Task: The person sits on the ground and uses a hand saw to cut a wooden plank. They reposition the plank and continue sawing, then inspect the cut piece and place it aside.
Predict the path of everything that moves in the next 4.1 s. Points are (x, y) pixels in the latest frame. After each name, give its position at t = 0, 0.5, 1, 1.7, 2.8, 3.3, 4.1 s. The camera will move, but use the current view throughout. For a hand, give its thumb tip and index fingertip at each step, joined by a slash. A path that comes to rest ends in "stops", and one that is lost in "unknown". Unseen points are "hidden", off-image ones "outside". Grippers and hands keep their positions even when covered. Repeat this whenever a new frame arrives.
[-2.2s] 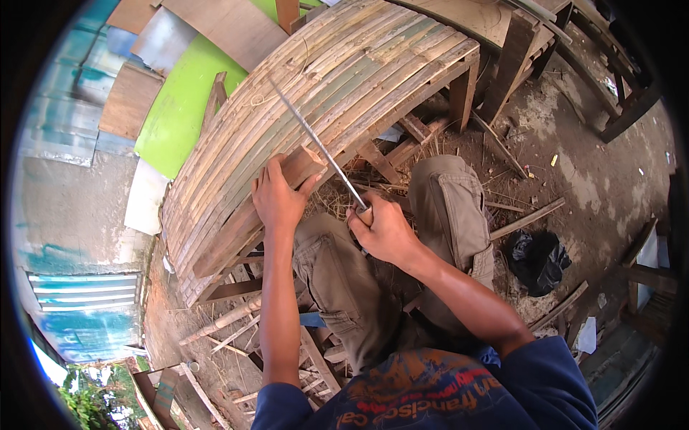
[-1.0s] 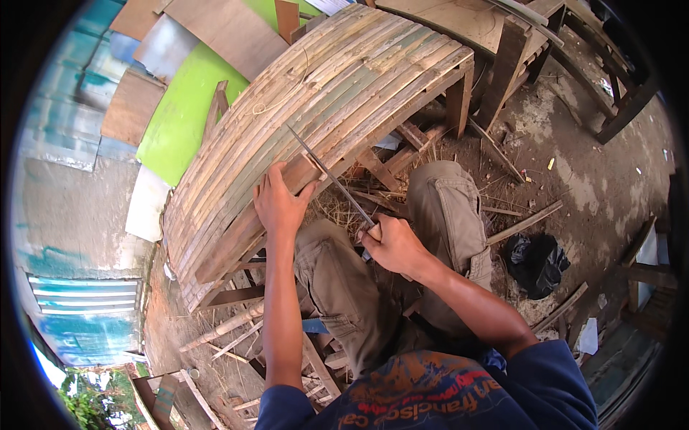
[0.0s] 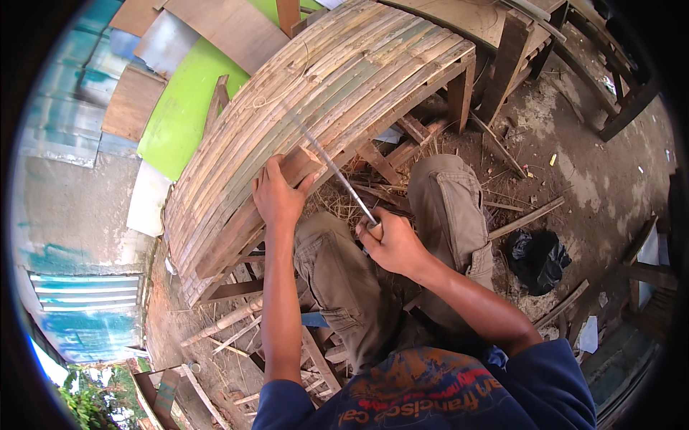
short brown wooden plank: (253, 213) (251, 213) (246, 206) (265, 192) (283, 202) (292, 196) (294, 194)
machete with wooden handle: (338, 174) (339, 170) (394, 159) (380, 170) (371, 190) (355, 180) (334, 204)
left hand: (311, 178)/(281, 160) (311, 179)/(279, 161) (280, 140)/(277, 141) (211, 248)/(208, 257) (241, 254)/(226, 247) (249, 252)/(229, 246) (252, 252)/(231, 247)
right hand: (360, 233)/(373, 232) (361, 232)/(373, 230) (390, 211)/(402, 214) (385, 216)/(393, 210) (402, 219)/(384, 231) (376, 191)/(355, 222) (357, 207)/(347, 244)

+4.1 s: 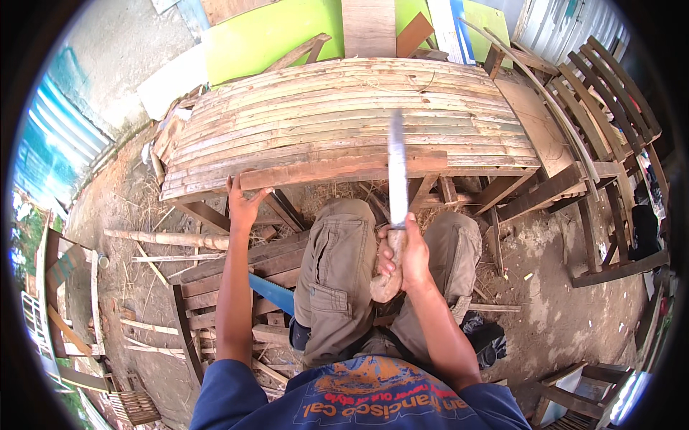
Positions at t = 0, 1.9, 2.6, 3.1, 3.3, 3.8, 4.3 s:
short brown wooden plank: (344, 169) (282, 176) (299, 203) (295, 212) stops
machete with wooden handle: (397, 199) (264, 208) (271, 219) (301, 192) (328, 176) (356, 168) (359, 166)
left hand: (270, 188)/(254, 171) (153, 216)/(175, 184) (190, 290)/(205, 251) (196, 300)/(203, 262) stops
right hand: (414, 213)/(383, 236) (324, 277)/(330, 246) (347, 276)/(346, 241) (356, 259)/(357, 233) (368, 247)/(370, 225) (376, 235)/(381, 216) (380, 229)/(388, 209)

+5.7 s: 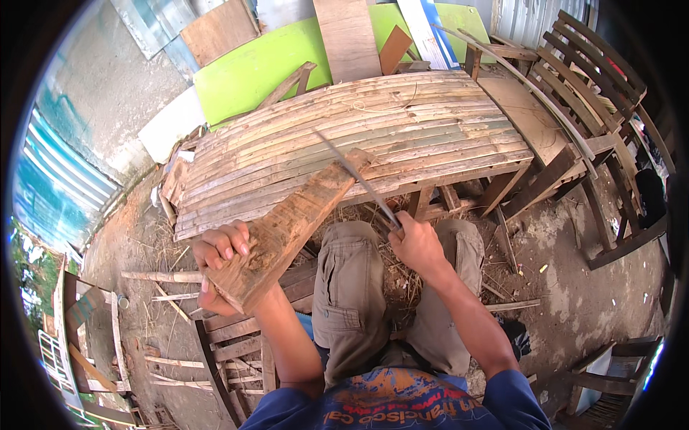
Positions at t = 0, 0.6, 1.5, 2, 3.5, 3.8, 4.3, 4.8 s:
short brown wooden plank: (294, 223) (278, 220) (277, 218) (276, 226) (284, 235) stops
machete with wooden handle: (366, 187) (345, 199) (371, 187) (341, 207) (351, 200) (345, 209) (344, 213) (359, 213)
left hand: (205, 290)/(216, 265) (153, 278)/(170, 253) (146, 268)/(166, 243) (154, 284)/(171, 266) (161, 312)/(179, 283) stops
right hand: (397, 230)/(402, 219) (388, 245)/(392, 230) (391, 239)/(397, 227) (384, 252)/(390, 238) (383, 243)/(389, 235) (385, 250)/(392, 239) (387, 251)/(392, 242) (393, 255)/(398, 247)

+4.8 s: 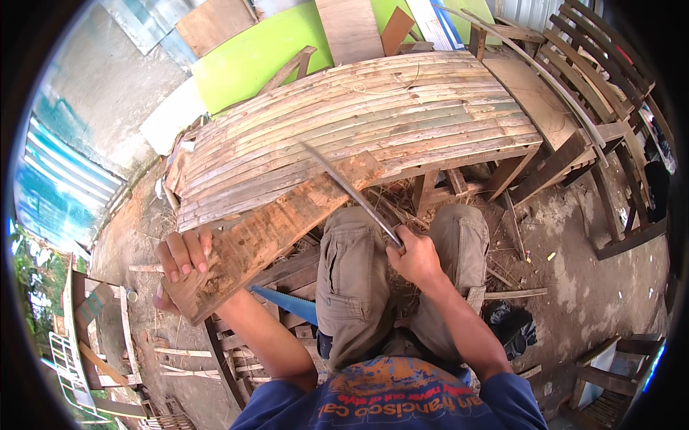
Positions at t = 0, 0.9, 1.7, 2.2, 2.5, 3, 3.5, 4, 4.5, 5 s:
short brown wooden plank: (280, 224) (252, 194) (268, 199) (264, 214) (277, 217) (278, 236) (289, 246) (304, 211) (316, 214) (321, 216)
machete with wooden handle: (360, 199) (417, 182) (360, 214) (365, 191) (342, 211) (352, 226) (290, 242) (328, 196) (307, 221) (368, 177)
left hand: (157, 305)/(174, 278) (158, 257)/(175, 218) (182, 256)/(188, 226) (169, 258)/(185, 238) (200, 258)/(210, 230) (206, 290)/(208, 256) (206, 307)/(209, 267) (207, 268)/(216, 222) (234, 317)/(232, 240) (230, 300)/(234, 241)
right hand: (395, 242)/(401, 233) (413, 234)/(418, 226) (372, 258)/(385, 236) (384, 262)/(388, 242) (366, 261)/(381, 248) (373, 271)/(383, 256) (336, 285)/(348, 267) (352, 261)/(369, 257) (363, 247)/(377, 248) (387, 219)/(401, 229)

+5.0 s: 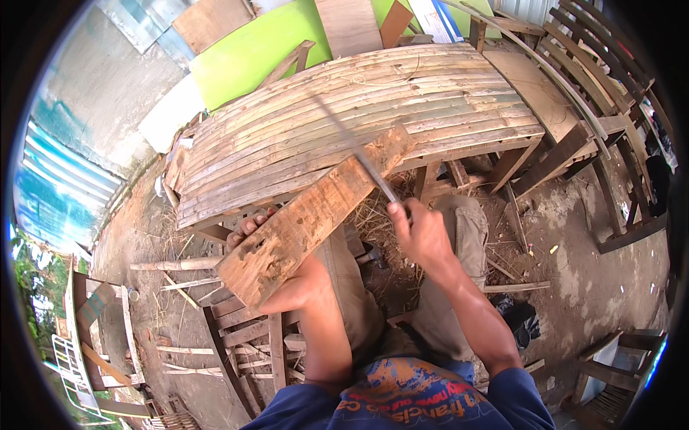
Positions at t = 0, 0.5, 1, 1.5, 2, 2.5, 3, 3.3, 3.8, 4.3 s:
short brown wooden plank: (321, 207) (317, 201) (312, 202) (311, 194) (308, 190) (296, 195) (291, 200) (270, 160) (294, 180) (299, 176)
machete with wooden handle: (368, 168) (372, 170) (361, 187) (379, 166) (415, 165) (407, 172) (410, 165) (412, 163) (431, 163) (413, 161)
left hand: (229, 297)/(232, 235) (219, 283)/(217, 233) (213, 278)/(212, 228) (206, 264)/(204, 223) (207, 255)/(205, 219) (208, 269)/(221, 212) (221, 291)/(219, 214) (289, 149)/(197, 135) (383, 151)/(357, 95) (337, 172)/(306, 141)
right hand: (388, 210)/(403, 220) (386, 215)/(405, 221) (395, 211)/(410, 217) (407, 196)/(420, 207) (419, 198)/(432, 211) (401, 211)/(407, 219) (402, 209)/(405, 215) (403, 210)/(408, 215) (416, 201)/(416, 208) (410, 202)/(421, 205)

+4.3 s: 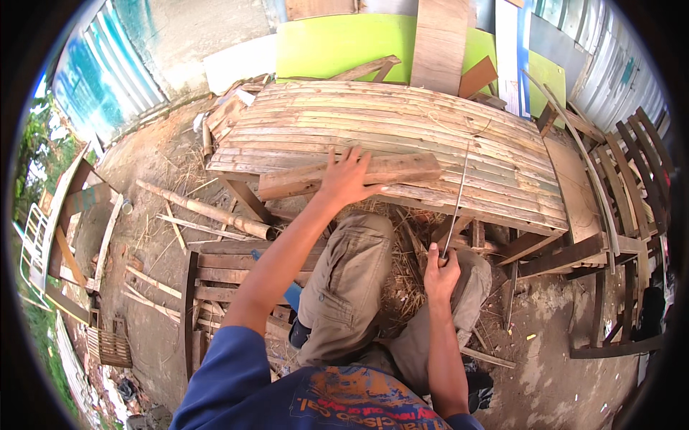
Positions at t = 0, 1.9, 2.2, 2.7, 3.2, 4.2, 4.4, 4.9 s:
short brown wooden plank: (350, 175) (174, 149) (166, 164) (138, 235) (188, 247) (232, 294) (242, 307) (243, 298)
machete with wooden handle: (455, 210) hidden hidden (438, 188) (438, 188) hidden hidden hidden
left hand: (385, 188)/(370, 149) (227, 206)/(199, 195) (181, 270)/(184, 269) (118, 371)/(125, 365) (180, 358)/(183, 356) (209, 356)/(210, 359) (208, 358)/(208, 360) (224, 347)/(215, 340)
right hand: (436, 244)/(442, 249) (159, 160)/(184, 115) (134, 158)/(145, 119) (124, 251)/(116, 208) (177, 261)/(173, 230) (217, 308)/(218, 281) (227, 326)/(217, 309) (235, 301)/(235, 293)

